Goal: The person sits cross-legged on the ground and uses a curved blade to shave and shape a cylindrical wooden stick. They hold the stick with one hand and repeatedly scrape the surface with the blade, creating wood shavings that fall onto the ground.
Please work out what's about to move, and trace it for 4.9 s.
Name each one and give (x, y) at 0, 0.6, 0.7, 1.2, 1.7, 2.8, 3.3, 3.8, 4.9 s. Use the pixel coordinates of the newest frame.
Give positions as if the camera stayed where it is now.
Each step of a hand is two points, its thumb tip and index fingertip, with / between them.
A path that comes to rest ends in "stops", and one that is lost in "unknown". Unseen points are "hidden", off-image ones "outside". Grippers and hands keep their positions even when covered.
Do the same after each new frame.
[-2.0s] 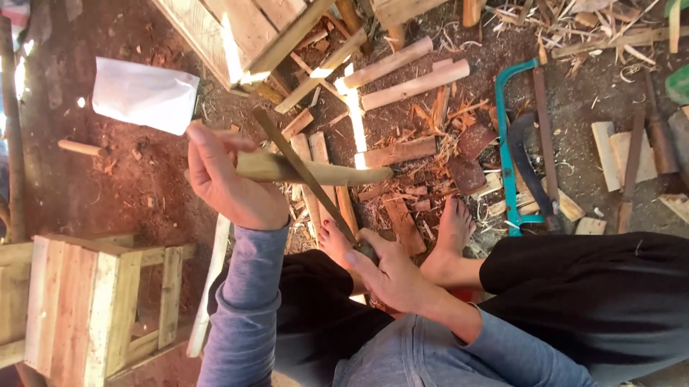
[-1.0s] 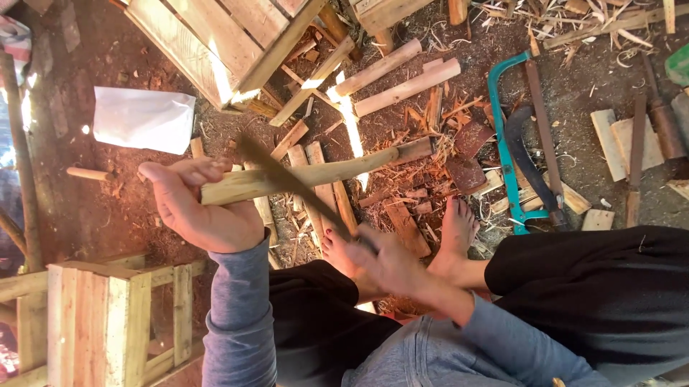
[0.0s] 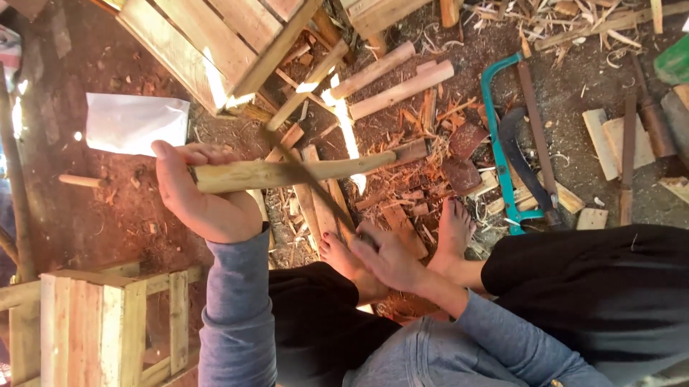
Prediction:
pale peeled wooden stick: (293, 172) (268, 193) (268, 195) (268, 251) (270, 264) (295, 158) (311, 159) (311, 168) (314, 170)
long dark metal blade with handle: (321, 193) (400, 189) (402, 193) (391, 219) (417, 212) (391, 181) (356, 167) (402, 175) (383, 174)
left hand: (153, 149)/(199, 167) (117, 171)/(177, 180) (137, 163)/(192, 172) (187, 196)/(228, 206) (170, 213)/(223, 227) (185, 170)/(216, 178) (225, 198)/(254, 202) (216, 194)/(263, 205) (222, 205)/(272, 216)
right hand: (351, 240)/(356, 251) (402, 215)/(408, 225) (403, 218)/(413, 222) (392, 246)/(407, 232) (412, 229)/(414, 230) (391, 198)/(390, 217) (381, 204)/(382, 215) (407, 192)/(406, 206) (392, 194)/(388, 211)

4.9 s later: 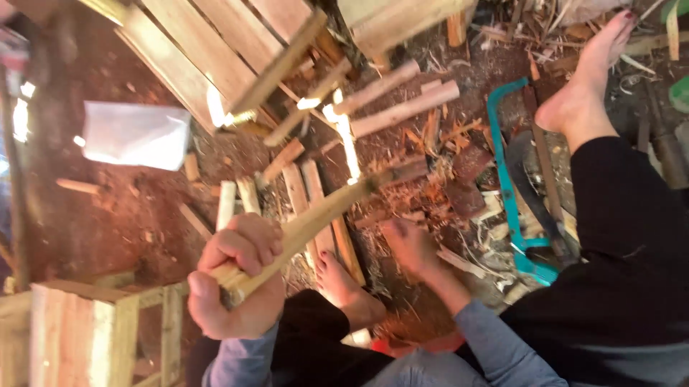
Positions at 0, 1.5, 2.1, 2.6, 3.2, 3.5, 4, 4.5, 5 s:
pale peeled wooden stick: (304, 228) (302, 225) (281, 219) (295, 213) (297, 222) (293, 223) (282, 241) (279, 230) (293, 247)
long dark metal blade with handle: (381, 201) (356, 197) (403, 205) (396, 197) (399, 207) (369, 193) (395, 212) (391, 204) (404, 206)
left hand: (197, 275)/(255, 277) (189, 267)/(254, 269) (112, 259)/(196, 255) (152, 255)/(224, 253) (170, 254)/(231, 271) (166, 240)/(218, 268) (129, 275)/(204, 286) (133, 243)/(202, 260) (116, 288)/(208, 286)
right hand: (390, 223)/(385, 238) (378, 236)/(379, 244) (406, 218)/(407, 240) (400, 221)/(401, 243) (403, 223)/(389, 235) (384, 228)/(386, 242) (395, 231)/(396, 240) (395, 230)/(396, 242) (411, 227)/(403, 233)

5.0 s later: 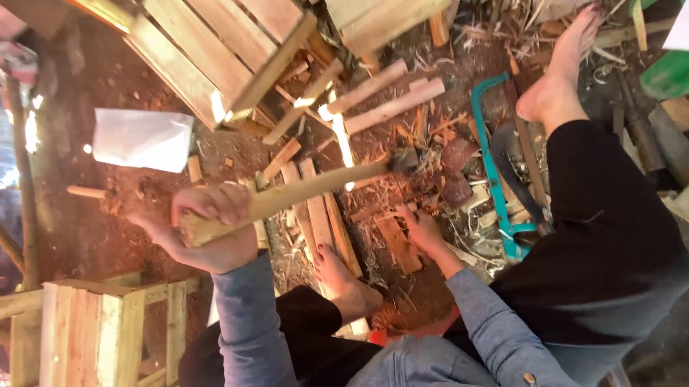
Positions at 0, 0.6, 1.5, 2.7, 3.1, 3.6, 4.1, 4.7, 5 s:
pale peeled wooden stick: (286, 195) (310, 183) (297, 172) (298, 175) (298, 173) (292, 158) (285, 168) (300, 177) (298, 175)
long dark metal blade with handle: (398, 188) (403, 188) (405, 190) (392, 188) (406, 183) (372, 172) (390, 176) (396, 185) (394, 177)
left hand: (138, 221)/(213, 223) (159, 206)/(245, 197) (148, 166)/(214, 192) (176, 188)/(205, 177) (170, 184)/(193, 164) (177, 179)/(212, 147) (187, 145)/(215, 151) (211, 156)/(226, 165) (224, 147)/(229, 156)
right hand: (405, 206)/(399, 215) (405, 211)/(410, 215) (406, 207)/(411, 232) (396, 206)/(397, 223) (407, 209)/(410, 234) (386, 205)/(380, 215) (395, 200)/(395, 225) (405, 209)/(395, 223) (399, 206)/(396, 225)

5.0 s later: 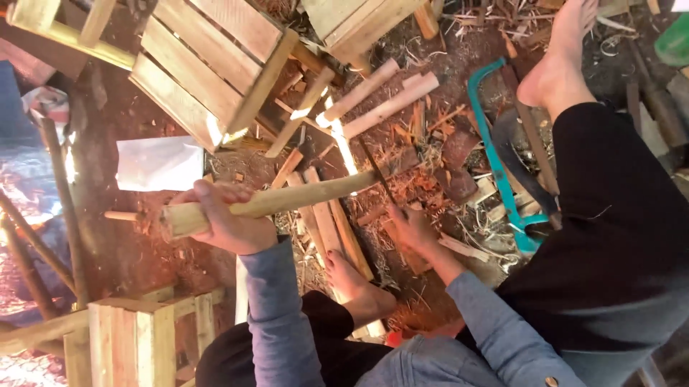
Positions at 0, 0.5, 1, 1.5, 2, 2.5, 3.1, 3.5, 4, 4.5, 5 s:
pale peeled wooden stick: (271, 201) (274, 198) (278, 196) (279, 196) (278, 180) (276, 170) (283, 171) (287, 174) (284, 172) (282, 174) (279, 176)
long dark metal blade with handle: (383, 183) (378, 191) (378, 191) (399, 196) (361, 174) (380, 189) (357, 177) (401, 191) (363, 172) (397, 187) (369, 177)
left hand: (193, 185)/(201, 193) (205, 177)/(209, 193) (195, 183)/(202, 193) (210, 173)/(216, 185) (211, 155)/(216, 166) (220, 137)/(222, 153) (224, 138)/(224, 151) (233, 139)/(232, 154) (221, 136)/(222, 151) (223, 135)/(221, 154) (217, 138)/(209, 150)
right hand: (390, 212)/(391, 231) (378, 219)/(384, 221) (379, 210)/(381, 224) (402, 208)/(399, 230) (370, 205)/(375, 226) (378, 198)/(377, 214) (371, 210)/(372, 227) (405, 197)/(395, 240) (375, 210)/(378, 229) (399, 210)/(405, 228) (381, 211)/(387, 232)

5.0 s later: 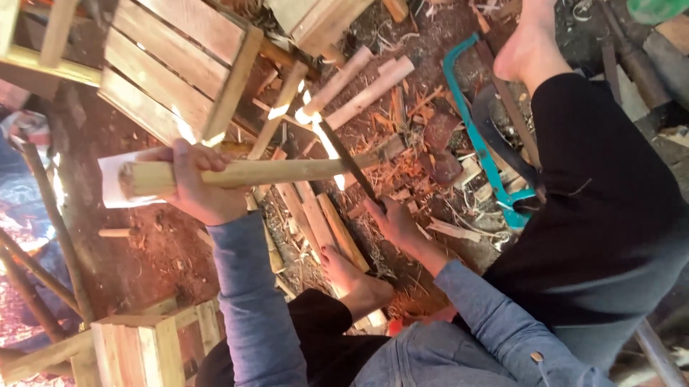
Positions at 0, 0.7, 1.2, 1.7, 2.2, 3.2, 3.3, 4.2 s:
pale peeled wooden stick: (250, 173) (245, 185) (257, 194) (261, 209) (230, 231) (250, 250) (241, 247) (261, 248)
long dark metal blade with handle: (352, 166) (372, 170) (382, 171) (332, 199) (387, 178) (376, 185) (349, 184) (378, 183)
left hand: (180, 141)/(172, 155) (169, 170)/(178, 179) (177, 178)/(179, 190) (213, 197)/(206, 218) (178, 227)/(168, 241) (236, 227)/(231, 241) (246, 230)/(233, 240) (246, 236)/(224, 239)
right hand: (366, 198)/(376, 218) (377, 199)/(389, 219) (380, 199)/(389, 227) (338, 224)/(353, 232) (391, 206)/(403, 215) (389, 205)/(397, 213) (370, 214)/(388, 216) (385, 208)/(398, 216)

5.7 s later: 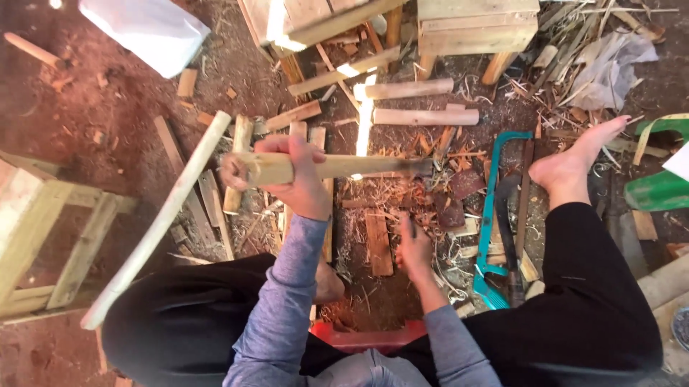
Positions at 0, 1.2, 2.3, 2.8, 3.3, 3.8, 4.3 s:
pale peeled wooden stick: (323, 166) (300, 169) (331, 180) (307, 177) (298, 169) (318, 119) (336, 85)
long dark metal blade with handle: (408, 202) (390, 204) (406, 197) (405, 196) (407, 186) (390, 176) (402, 184)
left hand: (296, 133)/(297, 152) (226, 163)/(248, 149) (282, 156)/(288, 159) (228, 154)/(242, 161) (232, 138)/(226, 146) (276, 55)/(255, 71) (324, 32)/(282, 34)
right hand: (404, 220)/(399, 231) (380, 229)/(388, 235) (397, 222)/(396, 238) (401, 223)/(410, 218) (403, 218)/(406, 203) (390, 217)/(392, 199) (394, 211)/(398, 195)

